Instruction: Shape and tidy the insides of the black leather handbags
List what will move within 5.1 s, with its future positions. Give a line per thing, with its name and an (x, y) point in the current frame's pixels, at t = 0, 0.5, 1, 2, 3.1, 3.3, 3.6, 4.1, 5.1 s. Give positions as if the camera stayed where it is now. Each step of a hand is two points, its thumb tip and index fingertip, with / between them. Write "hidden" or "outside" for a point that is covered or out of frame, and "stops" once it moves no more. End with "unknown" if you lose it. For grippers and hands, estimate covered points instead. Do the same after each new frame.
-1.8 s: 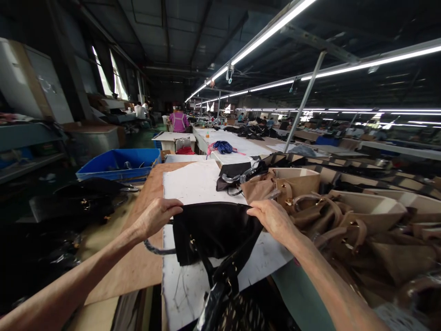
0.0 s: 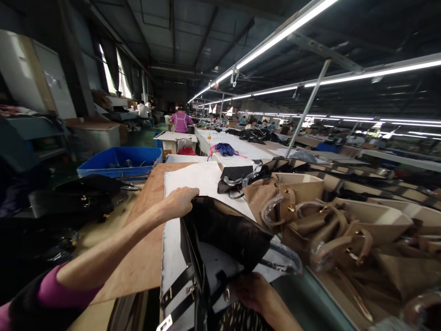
black leather handbag with buckle straps: (220, 244) (224, 251) (223, 244) (220, 238) (217, 241) (218, 241) (219, 241) (218, 241) (210, 243)
left hand: (186, 204)/(195, 203) (208, 214)/(220, 212) (224, 218)/(220, 222) (221, 204)/(219, 206) (207, 202)/(206, 205) (207, 201)/(206, 205) (207, 201)/(206, 205) (208, 203)/(215, 203) (211, 208)/(215, 211)
right hand: (240, 274)/(240, 281) (268, 250)/(273, 237) (260, 231)/(260, 224) (253, 215)/(252, 214) (247, 212)/(251, 222) (247, 213)/(251, 223) (247, 214)/(252, 224) (247, 215)/(251, 222) (227, 213)/(227, 218)

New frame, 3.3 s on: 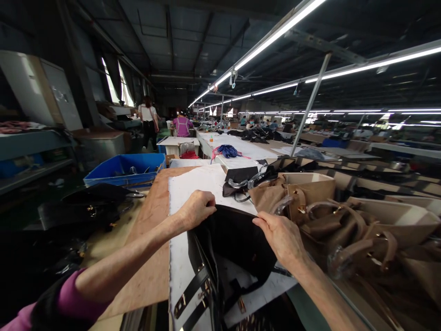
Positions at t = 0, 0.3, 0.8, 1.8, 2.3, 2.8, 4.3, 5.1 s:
black leather handbag with buckle straps: (227, 250) (228, 251) (226, 251) (219, 253) (228, 256) (242, 278) (232, 258) (227, 255)
left hand: (212, 208)/(213, 212) (213, 208)/(212, 212) (214, 210)/(221, 209) (218, 215)/(222, 218) (218, 215)/(222, 217) (261, 229)/(268, 232) (201, 237)/(205, 235) (204, 232)/(209, 225)
right hand: (256, 219)/(261, 229) (257, 220)/(262, 230) (256, 221)/(261, 228) (235, 220)/(235, 225) (273, 240)/(275, 248) (295, 287)/(311, 311) (264, 236)/(243, 210) (232, 226)/(231, 231)

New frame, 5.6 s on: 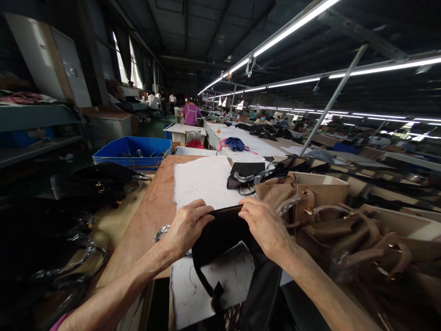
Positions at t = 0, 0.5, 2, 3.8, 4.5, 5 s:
black leather handbag with buckle straps: (233, 244) (235, 243) (242, 241) (256, 243) (260, 244) (262, 245)
left hand: (211, 215)/(216, 216) (212, 216)/(215, 216) (231, 216)/(234, 215) (249, 210)/(261, 212) (267, 215)/(275, 217) (277, 224)/(279, 219)
right hand: (242, 211)/(238, 215) (243, 212)/(247, 219) (249, 208)/(251, 216) (287, 227)/(280, 229) (291, 230)/(284, 230) (290, 230)/(287, 233)

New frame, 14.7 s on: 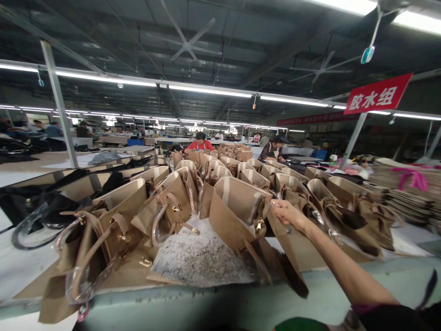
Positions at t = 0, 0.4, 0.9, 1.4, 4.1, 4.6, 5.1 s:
right hand: (269, 209)/(274, 213) (266, 202)/(266, 205) (273, 211)/(271, 204) unknown

